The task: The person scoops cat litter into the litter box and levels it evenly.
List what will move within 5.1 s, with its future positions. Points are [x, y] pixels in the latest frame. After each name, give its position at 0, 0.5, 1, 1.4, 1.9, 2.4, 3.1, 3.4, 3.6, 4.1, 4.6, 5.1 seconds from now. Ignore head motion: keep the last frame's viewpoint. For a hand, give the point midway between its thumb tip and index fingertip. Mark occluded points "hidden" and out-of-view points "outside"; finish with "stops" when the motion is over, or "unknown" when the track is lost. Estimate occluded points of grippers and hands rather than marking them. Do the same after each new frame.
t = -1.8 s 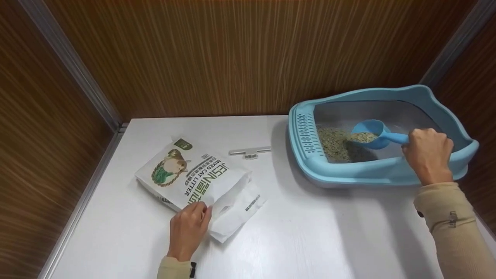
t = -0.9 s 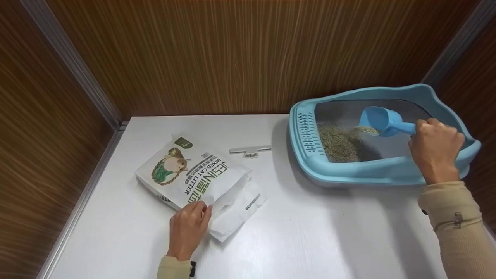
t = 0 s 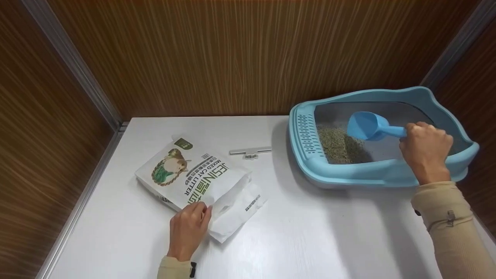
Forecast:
blue plastic scoop: [373, 127] [361, 134] [349, 138] [354, 142] [371, 150] [352, 129] [379, 148] [374, 137] [352, 130] [356, 149] [362, 144] [374, 150]
right hand: [414, 133] [384, 131] [372, 134] [381, 138] [397, 139] [375, 123] [405, 136] [398, 127] [377, 124] [383, 141] [389, 134] [402, 137]

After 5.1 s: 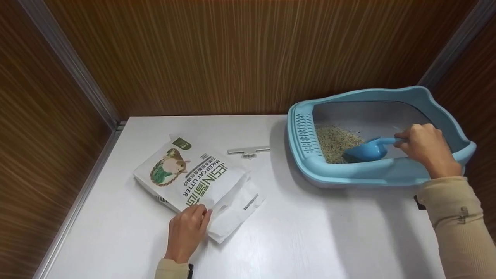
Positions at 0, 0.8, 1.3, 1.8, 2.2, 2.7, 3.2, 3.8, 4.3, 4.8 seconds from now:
blue plastic scoop: [371, 150] [356, 139] [333, 153] [309, 167] [295, 177] [291, 190] [291, 194] [291, 194] [293, 192] [294, 189]
right hand: [400, 138] [389, 159] [367, 176] [345, 192] [330, 203] [324, 212] [322, 213] [320, 228] [313, 230] [311, 229]

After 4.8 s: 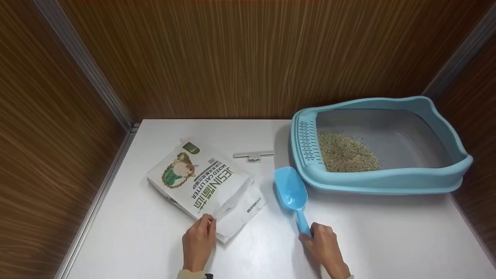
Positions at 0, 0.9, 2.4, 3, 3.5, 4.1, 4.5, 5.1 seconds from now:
left hand: [219, 220] [227, 228] [231, 224] [214, 205] [213, 204] [219, 211] [222, 215] [220, 211]
right hand: [309, 233] [302, 218] [266, 208] [249, 209] [241, 197] stops

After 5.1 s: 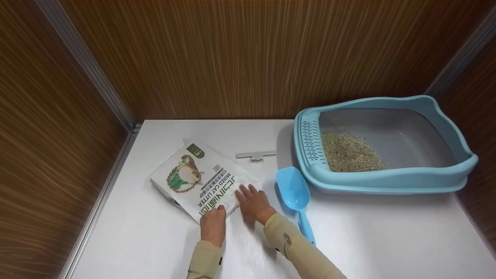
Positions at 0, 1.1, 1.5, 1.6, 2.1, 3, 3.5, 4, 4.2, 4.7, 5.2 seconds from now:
metal bag clip: [257, 156] [257, 156] [257, 156] [257, 156] [257, 156] [257, 156] [258, 159] [258, 162] [259, 162] [251, 158] [242, 161]
left hand: [224, 212] [208, 210] [203, 205] [203, 203] [207, 212] [210, 216] [211, 215] [212, 215] [211, 215] [212, 212] [214, 212]
right hand: [244, 195] [243, 190] [240, 182] [240, 181] [244, 174] [251, 171] [258, 160] [255, 158] [256, 159] [258, 156] [249, 159]

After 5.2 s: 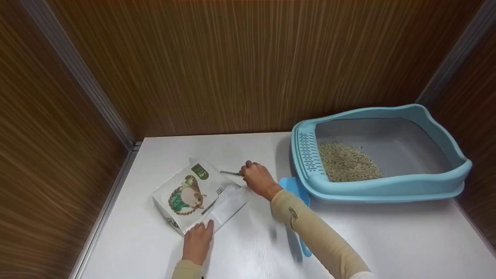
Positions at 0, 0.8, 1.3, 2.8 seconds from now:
metal bag clip: [241, 174] [236, 204] [228, 212] hidden
right hand: [248, 173] [243, 198] [242, 207] unknown

